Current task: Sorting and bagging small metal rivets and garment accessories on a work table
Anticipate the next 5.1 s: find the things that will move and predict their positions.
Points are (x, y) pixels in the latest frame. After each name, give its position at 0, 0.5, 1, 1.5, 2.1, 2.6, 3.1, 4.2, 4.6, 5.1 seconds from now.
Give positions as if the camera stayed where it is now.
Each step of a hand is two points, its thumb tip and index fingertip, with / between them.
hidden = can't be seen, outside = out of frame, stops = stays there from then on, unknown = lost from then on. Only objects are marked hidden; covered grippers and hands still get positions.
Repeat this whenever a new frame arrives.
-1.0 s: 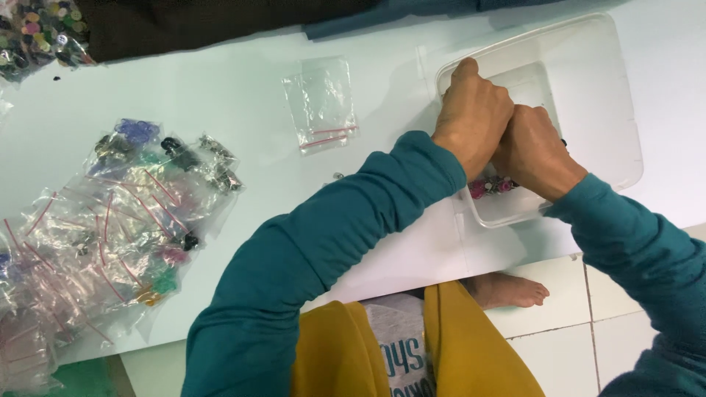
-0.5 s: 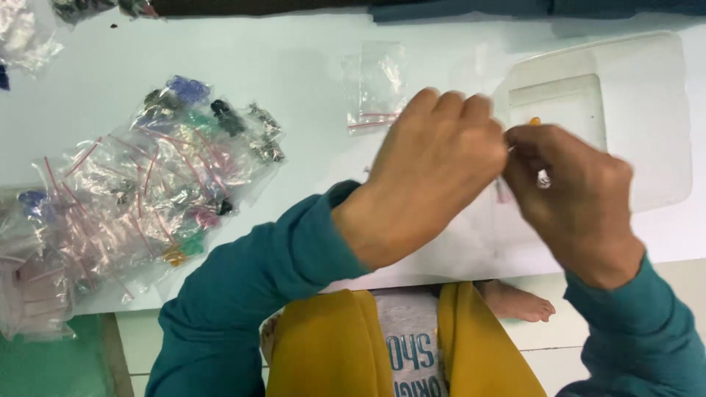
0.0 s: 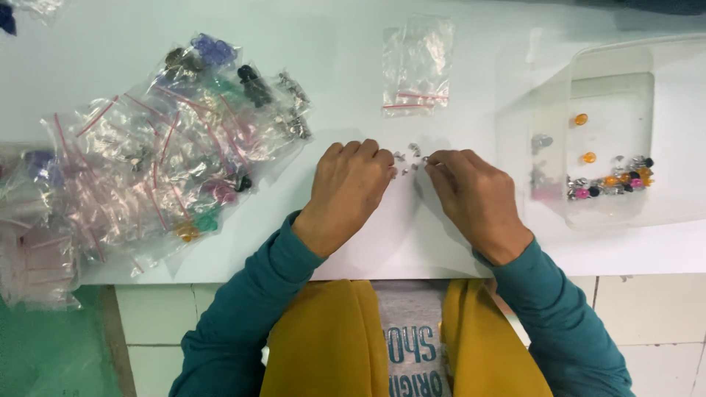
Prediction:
left hand: (387, 171)/(384, 167) (577, 148)/(577, 168) (563, 159)/(566, 168) (601, 157)/(603, 164) (388, 185)/(388, 180) (517, 166)/(509, 166) (574, 168)/(572, 181) (413, 173)/(398, 180) (419, 171)/(422, 159) (579, 183)/(591, 193)
right hand: (437, 167)/(433, 161) (614, 180)/(615, 174) (586, 176)/(598, 180) (634, 175)/(641, 189) (437, 184)/(437, 179) (568, 196)/(583, 186) (604, 178)/(613, 190) (462, 186)/(463, 190) (460, 191)/(458, 185) (612, 186)/(623, 193)

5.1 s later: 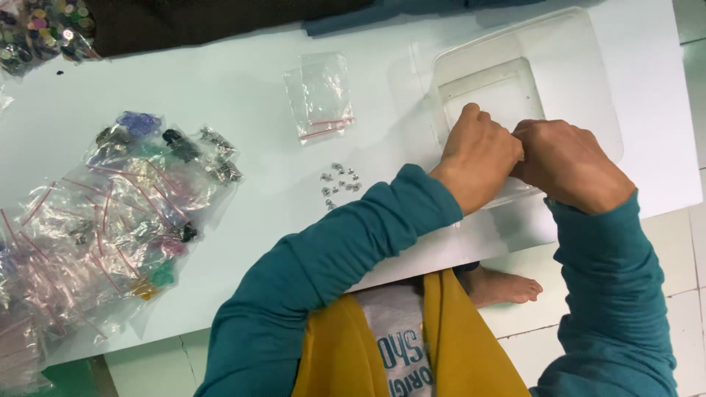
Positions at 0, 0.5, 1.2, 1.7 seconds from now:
left hand: (489, 167)/(503, 173) (488, 154)/(490, 174) (483, 148)/(492, 156) (478, 142)/(490, 150)
right hand: (515, 164)/(527, 168) (508, 158)/(515, 162) (506, 159)/(518, 162) (493, 160)/(501, 158)

